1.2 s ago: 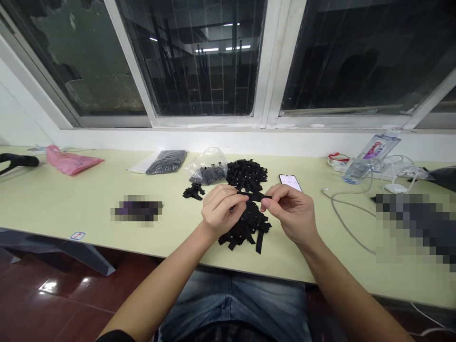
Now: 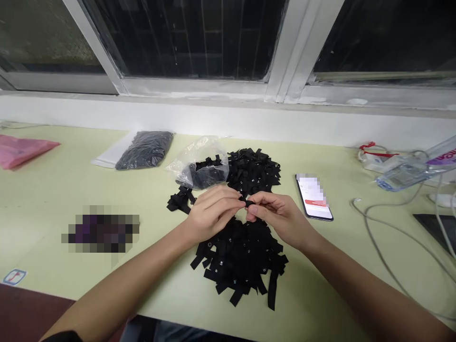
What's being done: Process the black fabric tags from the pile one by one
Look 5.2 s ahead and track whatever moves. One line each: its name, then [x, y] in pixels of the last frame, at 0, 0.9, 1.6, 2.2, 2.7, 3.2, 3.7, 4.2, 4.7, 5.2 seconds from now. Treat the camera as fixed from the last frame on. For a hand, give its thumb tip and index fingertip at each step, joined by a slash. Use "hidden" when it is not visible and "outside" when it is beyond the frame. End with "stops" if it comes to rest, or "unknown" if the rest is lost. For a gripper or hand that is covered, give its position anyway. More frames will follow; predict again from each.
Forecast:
black fabric tag: [247, 202] [248, 206] [242, 202] [237, 201] [243, 204] [282, 139] [266, 196] hidden hidden hidden
black fabric tag: hidden hidden hidden hidden hidden hidden hidden [251, 218] [255, 214] [241, 223]
left hand: [237, 208]/[246, 207] [238, 215]/[249, 214] [236, 201]/[240, 195] [240, 203]/[239, 218] [243, 202]/[242, 220] [227, 190]/[233, 208] [244, 232]/[248, 228] [247, 216]/[252, 215] [258, 220]/[257, 206] [248, 231]/[244, 220]
right hand: [251, 208]/[247, 215] [253, 208]/[251, 216] [247, 210]/[244, 218] [237, 212]/[238, 224] [241, 211]/[243, 229] [269, 150]/[269, 156] [273, 201]/[265, 194] [250, 232]/[247, 222] [258, 217]/[254, 221] [248, 214]/[247, 224]

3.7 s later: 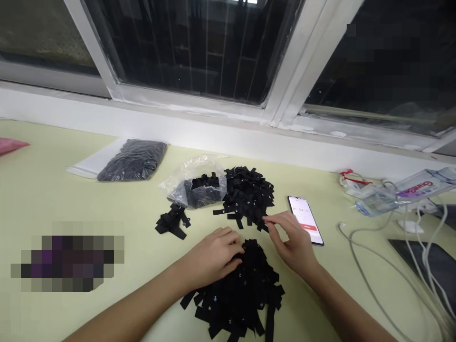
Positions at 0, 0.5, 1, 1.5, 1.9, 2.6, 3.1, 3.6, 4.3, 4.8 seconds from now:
black fabric tag: hidden [250, 247] [255, 243] [241, 253] [237, 248] [240, 242] [235, 238] [236, 236] [241, 239] [239, 241]
left hand: [242, 262]/[246, 257] [247, 245]/[252, 243] [259, 251]/[256, 233] [250, 266]/[243, 249] [245, 260]/[241, 242] [242, 246]/[234, 231] [240, 241]/[231, 227] [239, 242]/[233, 230] [243, 249]/[238, 241] [245, 251]/[236, 247]
right hand: [271, 228]/[264, 220] [249, 262]/[245, 250] [259, 247]/[254, 250] [248, 244]/[246, 253] [242, 256]/[240, 238] [248, 244]/[252, 242] [242, 238]/[239, 235] [241, 236]/[237, 234] [241, 237]/[241, 236] [240, 239]/[241, 238]

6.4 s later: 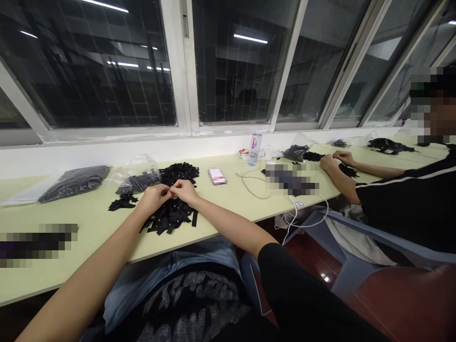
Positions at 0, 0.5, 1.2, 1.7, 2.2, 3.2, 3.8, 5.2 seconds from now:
right hand: [171, 191]/[173, 191] [170, 190]/[173, 190] [170, 190]/[172, 190] [170, 190]/[168, 187] [173, 187]/[169, 186] [174, 181]/[172, 179] [171, 184]/[169, 184] [174, 184]/[171, 183]

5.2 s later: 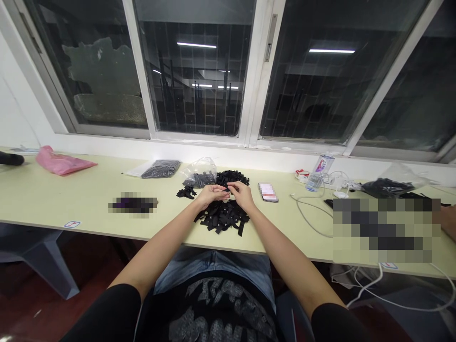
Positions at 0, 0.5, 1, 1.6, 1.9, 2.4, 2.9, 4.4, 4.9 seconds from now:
left hand: [227, 194]/[226, 190] [227, 194]/[226, 190] [227, 191]/[228, 191] [228, 191]/[229, 192] [228, 193]/[229, 193] [228, 192]/[227, 192] [227, 191]/[227, 192] [223, 184]/[223, 184] [225, 185]/[224, 186]

